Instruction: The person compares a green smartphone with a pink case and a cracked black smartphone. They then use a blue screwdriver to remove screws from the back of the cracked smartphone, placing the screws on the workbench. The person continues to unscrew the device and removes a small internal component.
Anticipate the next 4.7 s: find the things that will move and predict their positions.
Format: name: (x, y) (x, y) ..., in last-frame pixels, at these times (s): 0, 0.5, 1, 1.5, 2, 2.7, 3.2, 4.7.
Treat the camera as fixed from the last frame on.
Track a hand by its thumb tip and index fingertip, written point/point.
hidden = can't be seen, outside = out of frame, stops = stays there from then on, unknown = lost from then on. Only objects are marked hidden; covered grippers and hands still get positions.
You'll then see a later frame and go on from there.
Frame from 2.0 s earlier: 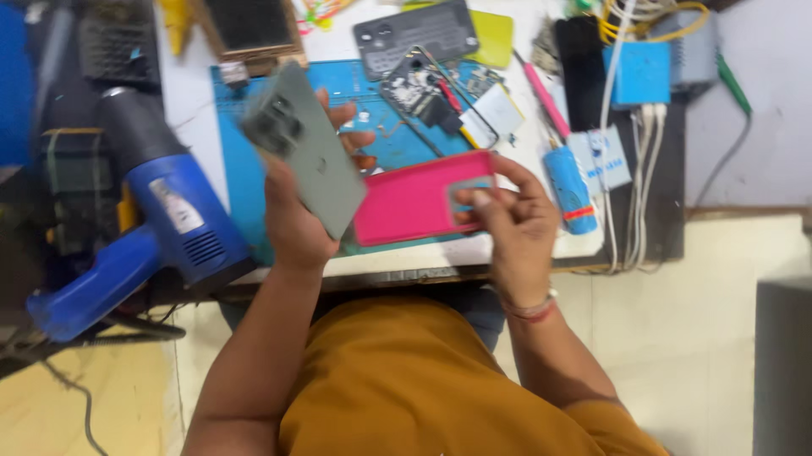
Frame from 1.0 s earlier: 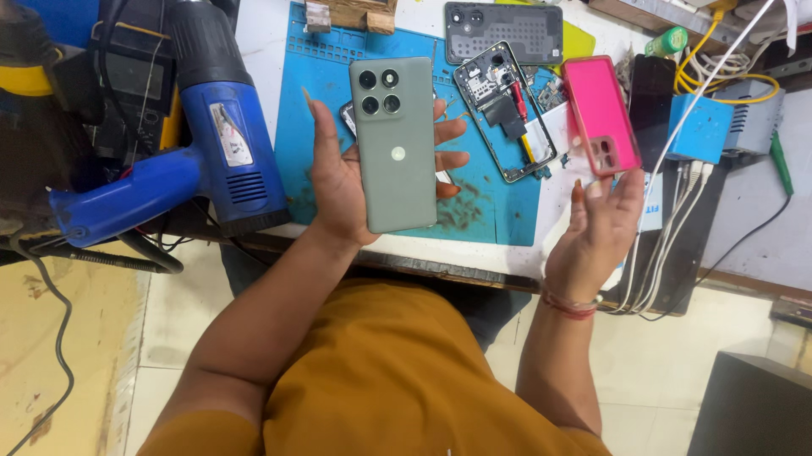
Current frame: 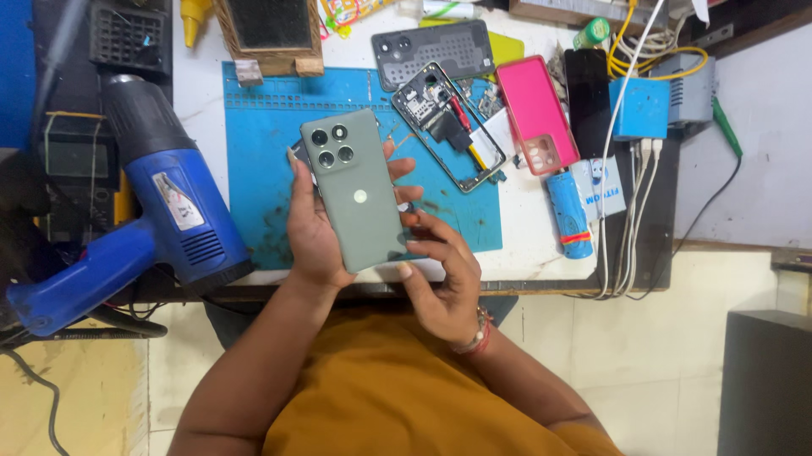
green smartphone with cracked black screen: (357, 190) (355, 192) (356, 192) (361, 200) (395, 224) (400, 223) (399, 224) (371, 199)
pink phone case: (537, 115) (537, 115) (537, 115) (549, 107) (485, 178) (495, 173) (490, 171) (575, 112)
left hand: (290, 160)/(386, 144) (291, 164)/(385, 147) (293, 166)/(384, 148) (302, 171)/(392, 156) (424, 223)/(427, 184) (424, 227)/(435, 190) (422, 228)/(434, 190) (290, 175)/(392, 156)
right hand: (406, 266)/(412, 246) (399, 269)/(405, 247) (425, 248)/(444, 211) (558, 145)/(560, 140) (534, 170)/(533, 172) (543, 165)/(540, 164) (537, 184)/(569, 145) (467, 375)/(467, 355)

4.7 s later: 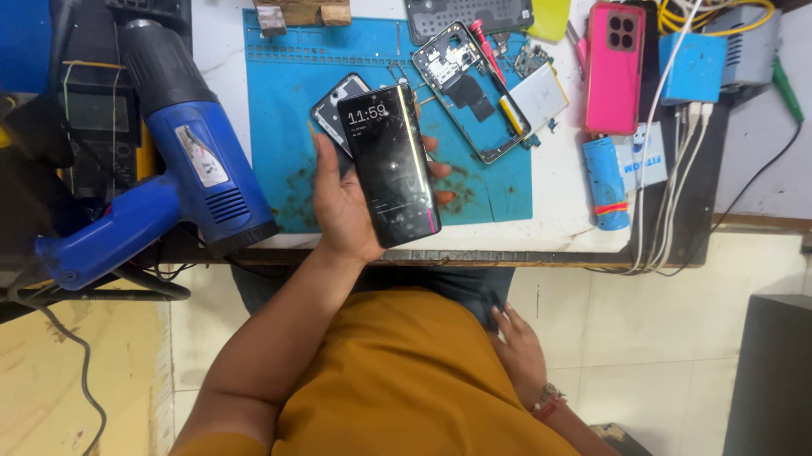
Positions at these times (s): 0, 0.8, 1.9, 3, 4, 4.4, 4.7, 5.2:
smartphone in yellow case with red heart: hidden hidden hidden (553, 363) (550, 122) (546, 126) (553, 125) (545, 123)
left hand: (308, 139)/(414, 120) (309, 142)/(412, 119) (303, 144)/(406, 124) (302, 141)/(410, 125) (296, 146)/(401, 116) (322, 147)/(404, 117) stops
right hand: (482, 352)/(483, 332) (490, 357)/(483, 335) (477, 308)/(486, 308) (563, 368)/(529, 348) (530, 189)/(529, 116) (521, 182)/(526, 122) (529, 201)/(534, 126) (512, 197)/(532, 129)

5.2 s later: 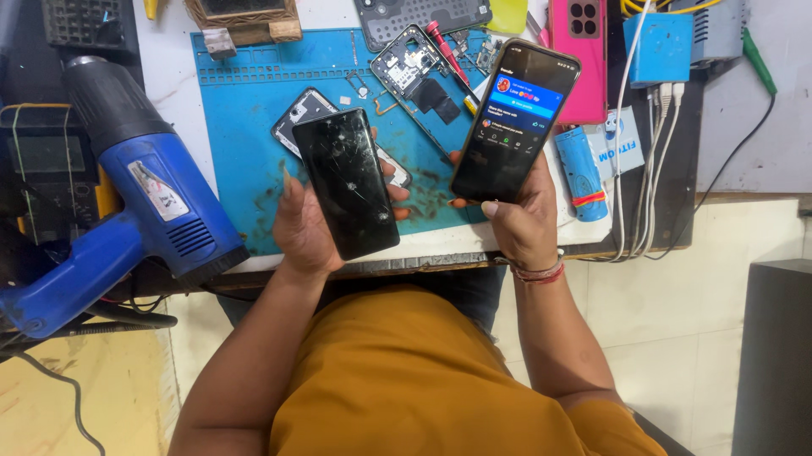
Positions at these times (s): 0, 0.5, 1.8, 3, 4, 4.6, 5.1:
smartphone in yellow case with red heart: (515, 123) (510, 125) (499, 138) (503, 159) (506, 162) (500, 133) (493, 27)
right hand: (487, 203)/(503, 129) (486, 212)/(499, 124) (523, 172)/(496, 126) (519, 179)/(499, 135) (570, 156)/(493, 129) (562, 127)/(491, 104) (493, 62)/(517, 20)

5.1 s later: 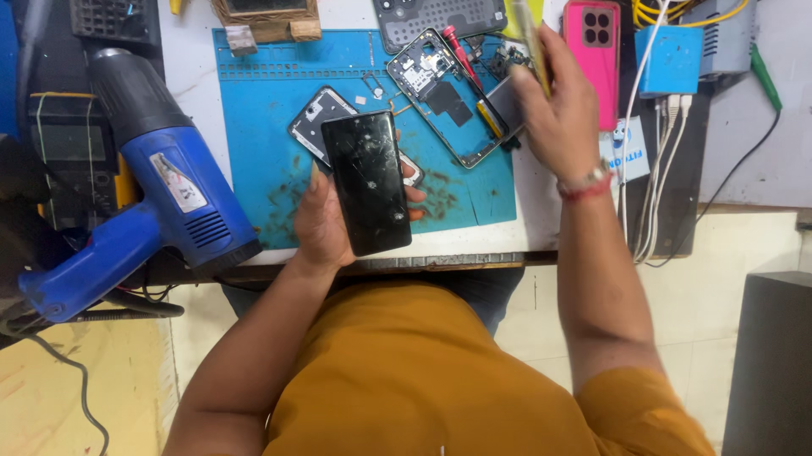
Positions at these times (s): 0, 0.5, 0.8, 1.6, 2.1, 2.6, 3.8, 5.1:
green smartphone with cracked black screen: (368, 184) (368, 182) (372, 182) (537, 59) stops
smartphone in yellow case with red heart: (529, 41) (516, 34) (499, 29) stops
blue electric screwdriver tool: (601, 191) (601, 191) (601, 191) (601, 191) (591, 171) (627, 204) (415, 262) (417, 260)
phone display panel with black dotted backing: (324, 125) (324, 125) (324, 125) (324, 125) (359, 150) (367, 162) (295, 130) (290, 131)
left hand: (307, 170)/(391, 134) (307, 168)/(391, 132) (353, 161)/(389, 148) (318, 180)/(301, 152) (356, 213)/(385, 140) (343, 153)/(356, 141) (213, 131)/(328, 76) (214, 142)/(327, 84)
right hand: (517, 73)/(543, 33) (508, 64)/(534, 31) (422, 207)/(425, 205) (553, 90)/(574, 75) (564, 162)/(607, 140) (606, 197)/(635, 175) (406, 274)/(421, 247) (403, 271)/(425, 243)

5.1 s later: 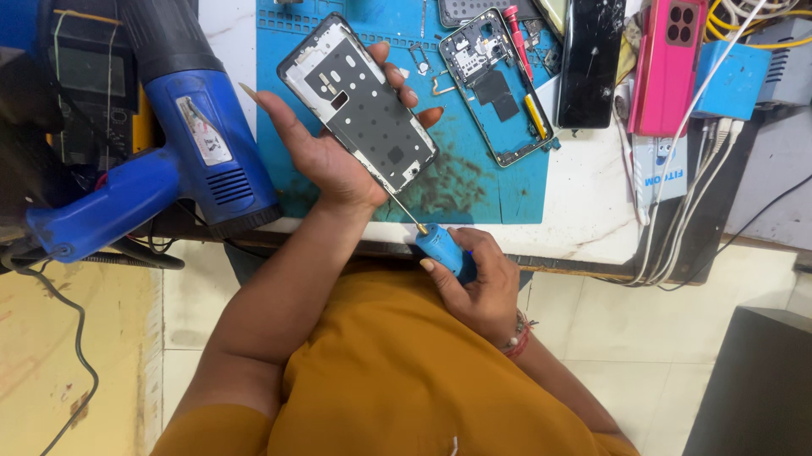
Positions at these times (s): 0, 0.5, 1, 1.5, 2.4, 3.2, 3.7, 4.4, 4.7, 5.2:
blue electric screwdriver tool: (448, 255) (442, 251) (435, 243) (435, 241) (432, 238) (420, 235) (415, 233) (448, 269) (477, 267) (453, 278)
phone display panel with black dotted backing: (357, 104) (364, 110) (373, 119) (374, 118) (374, 115) (380, 121) (387, 127) (393, 122) (420, 165) (393, 127)
left hand: (248, 104)/(377, 55) (258, 112)/(385, 65) (272, 112)/(400, 80) (289, 101)/(399, 80) (292, 105)/(401, 79) (303, 117)/(403, 83) (314, 124)/(408, 87) (398, 189)/(399, 79) (437, 201)/(413, 105) (431, 168)/(391, 105)
right hand: (425, 263)/(452, 236) (418, 258)/(444, 230) (413, 251)/(439, 222) (411, 249)/(437, 219) (411, 246)/(435, 217) (402, 247)/(417, 219) (400, 249)/(413, 220) (443, 275)/(439, 248) (470, 271)/(469, 246) (437, 290)/(450, 260)

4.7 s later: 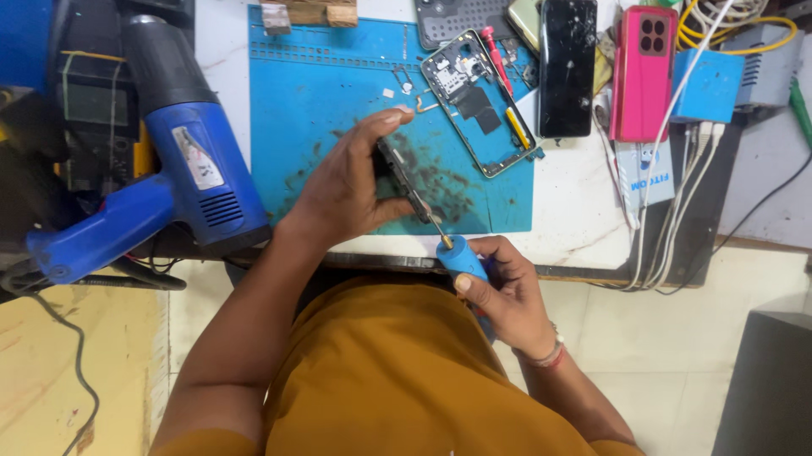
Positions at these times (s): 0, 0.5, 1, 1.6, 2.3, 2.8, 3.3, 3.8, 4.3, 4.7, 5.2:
blue electric screwdriver tool: (468, 276) (445, 288) (446, 287) (439, 290) (415, 283) (408, 283) (414, 277) (432, 271) (426, 262) (437, 254) (422, 270)
phone display panel with black dotted backing: (405, 180) (376, 145) (371, 141) (369, 136) (371, 137) (370, 137) (375, 149) (382, 155) (384, 159) (386, 159) (380, 151)
left hand: (424, 214)/(394, 123) (417, 182)/(372, 124) (414, 176)/(365, 120) (410, 166)/(359, 121) (410, 165)/(361, 128) (409, 161)/(359, 129) (415, 177)/(366, 133) (420, 190)/(376, 138) (422, 187)/(377, 132) (425, 192)/(379, 135) (418, 180)/(368, 132)
right hand: (460, 281)/(459, 256) (428, 300)/(441, 270) (425, 298)/(447, 269) (424, 304)/(435, 272) (402, 300)/(410, 270) (401, 301)/(404, 272) (399, 295)/(409, 262) (411, 286)/(428, 250) (406, 273)/(430, 239) (413, 261)/(441, 232) (410, 283)/(417, 248)

